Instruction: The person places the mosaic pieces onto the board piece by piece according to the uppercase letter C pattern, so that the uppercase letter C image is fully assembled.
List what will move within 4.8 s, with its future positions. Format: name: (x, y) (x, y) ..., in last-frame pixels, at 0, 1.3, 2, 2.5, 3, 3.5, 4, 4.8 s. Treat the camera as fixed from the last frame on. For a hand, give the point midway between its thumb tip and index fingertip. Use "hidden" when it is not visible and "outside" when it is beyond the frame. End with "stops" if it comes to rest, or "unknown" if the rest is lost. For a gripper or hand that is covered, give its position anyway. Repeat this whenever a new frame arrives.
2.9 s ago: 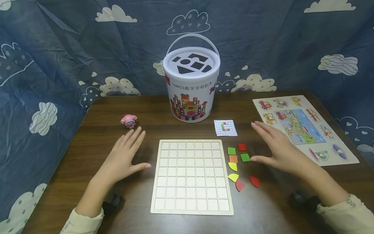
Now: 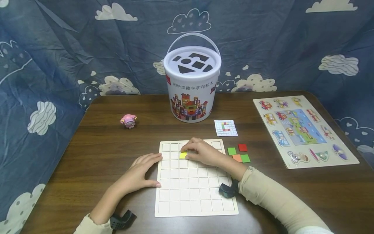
red square tile: (243, 148) (243, 147) (235, 137) (205, 137) (193, 153) stops
right hand: (188, 154) (244, 145) (238, 138) (209, 138) (197, 153) (197, 154) (203, 153) (236, 174)

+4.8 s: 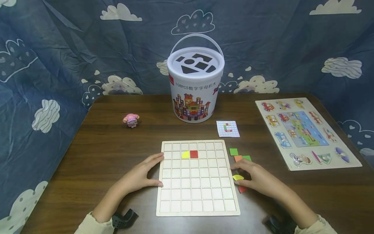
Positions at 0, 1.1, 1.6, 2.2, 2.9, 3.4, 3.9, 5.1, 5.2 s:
yellow quarter-circle tile: (238, 177) (219, 151) (203, 148) (202, 154) stops
green square tile: (234, 151) (234, 151) (234, 151) (234, 151) (233, 151) (232, 151) (232, 153) (187, 162) (186, 163)
right hand: (238, 175) (220, 152) (205, 148) (205, 154) (226, 145) (234, 151) (235, 153) (192, 162) (191, 163)

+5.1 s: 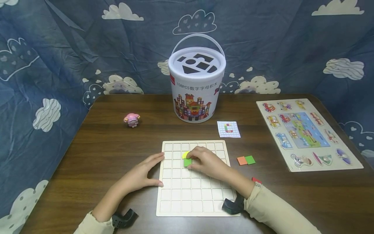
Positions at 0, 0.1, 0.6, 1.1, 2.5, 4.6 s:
green square tile: (250, 160) (250, 160) (250, 160) (250, 160) (238, 153) (186, 172)
right hand: (192, 162) (192, 163) (191, 163) (213, 154) (241, 153) (211, 167)

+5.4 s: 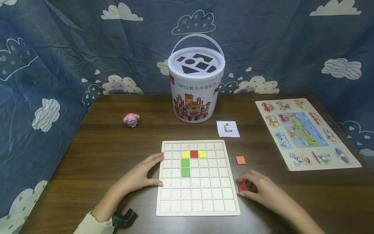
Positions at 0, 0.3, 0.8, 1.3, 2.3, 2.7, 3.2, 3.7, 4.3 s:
red quarter-circle tile: (243, 187) (241, 186) (239, 182) (207, 179) (186, 181) stops
orange square tile: (241, 160) (241, 160) (241, 160) (241, 160) (241, 160) (241, 160) (241, 160) (240, 162) (225, 163)
right hand: (243, 186) (242, 185) (244, 182) (213, 180) (191, 181) (197, 179) (233, 161) (245, 162) (230, 164)

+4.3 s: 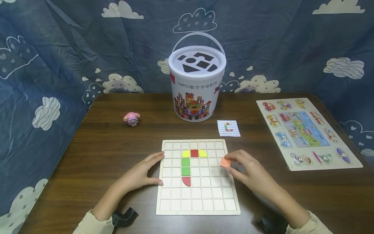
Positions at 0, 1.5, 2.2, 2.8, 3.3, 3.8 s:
orange square tile: (226, 162) (196, 181) stops
red quarter-circle tile: (253, 178) (253, 178) (253, 178) (250, 175) (221, 173) hidden
right hand: (230, 164) (209, 177) (252, 175) (253, 175) (226, 174) unknown

